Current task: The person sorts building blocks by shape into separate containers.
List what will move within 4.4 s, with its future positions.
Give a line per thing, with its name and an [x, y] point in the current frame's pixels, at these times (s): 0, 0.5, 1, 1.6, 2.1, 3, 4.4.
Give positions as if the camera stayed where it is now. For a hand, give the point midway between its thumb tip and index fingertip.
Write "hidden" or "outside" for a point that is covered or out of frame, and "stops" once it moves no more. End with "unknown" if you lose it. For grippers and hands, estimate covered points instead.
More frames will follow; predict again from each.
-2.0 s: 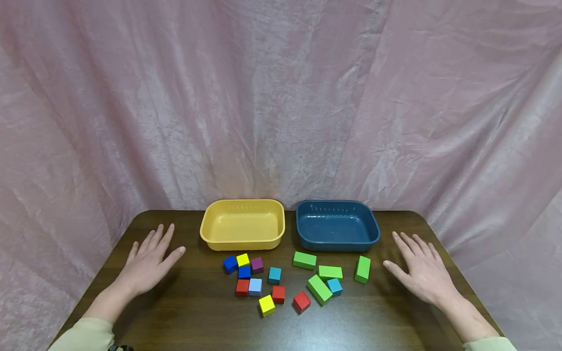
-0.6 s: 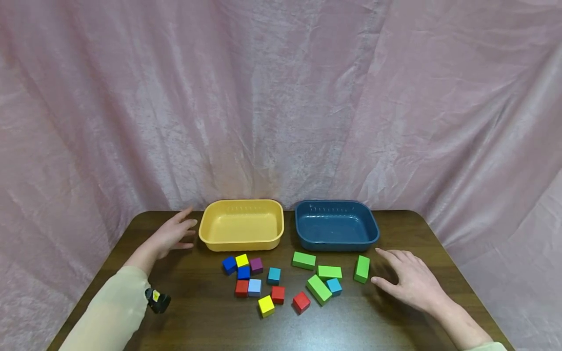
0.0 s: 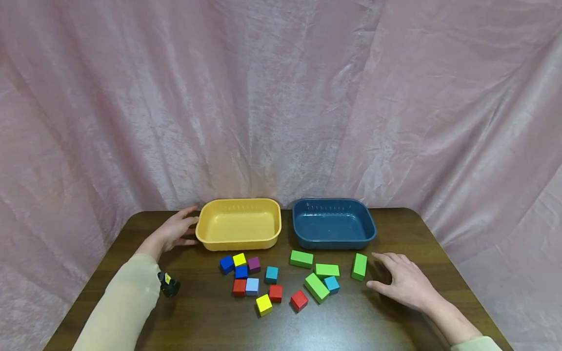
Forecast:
green rectangular block: [359, 266] [359, 266] [359, 266] [359, 266] [362, 267] [348, 248] [284, 213]
right hand: [366, 267] [362, 267] [360, 265] [359, 266] [361, 268] [348, 250] [284, 214]

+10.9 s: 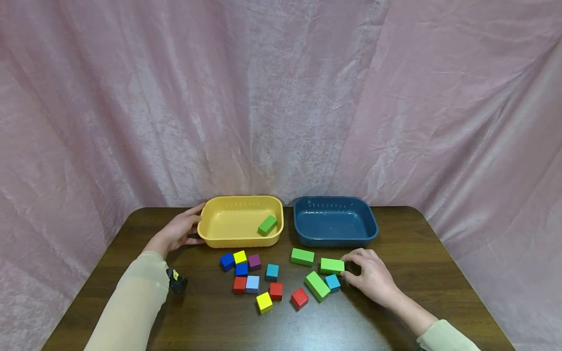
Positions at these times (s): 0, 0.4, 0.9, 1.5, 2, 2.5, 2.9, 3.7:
green rectangular block: [332, 266] [335, 265] [336, 259] [332, 249] [323, 236] [310, 224] [299, 216] [280, 209]
right hand: [338, 266] [342, 266] [342, 261] [339, 252] [330, 240] [316, 227] [305, 219] [286, 211]

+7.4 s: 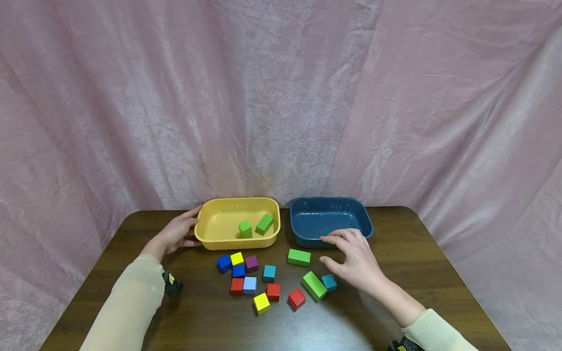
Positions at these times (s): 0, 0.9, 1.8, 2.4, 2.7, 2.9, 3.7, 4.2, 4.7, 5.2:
green rectangular block: [314, 286] [314, 286] [314, 286] [313, 286] [313, 286] [313, 286] [311, 281] [309, 266] [305, 250] [298, 234]
right hand: [318, 249] [323, 281] [311, 281] [310, 280] [310, 280] [311, 281] [310, 277] [308, 263] [305, 246] [298, 230]

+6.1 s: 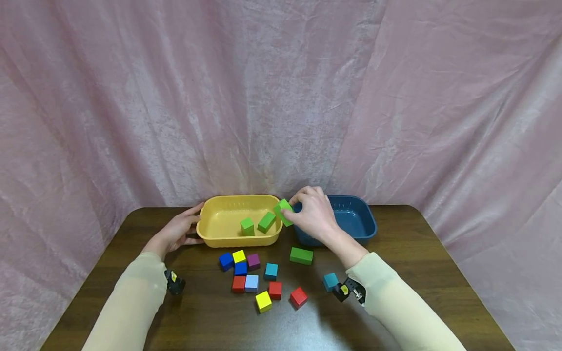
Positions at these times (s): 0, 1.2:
green rectangular block: [285, 213] [268, 212]
right hand: [284, 209] [268, 208]

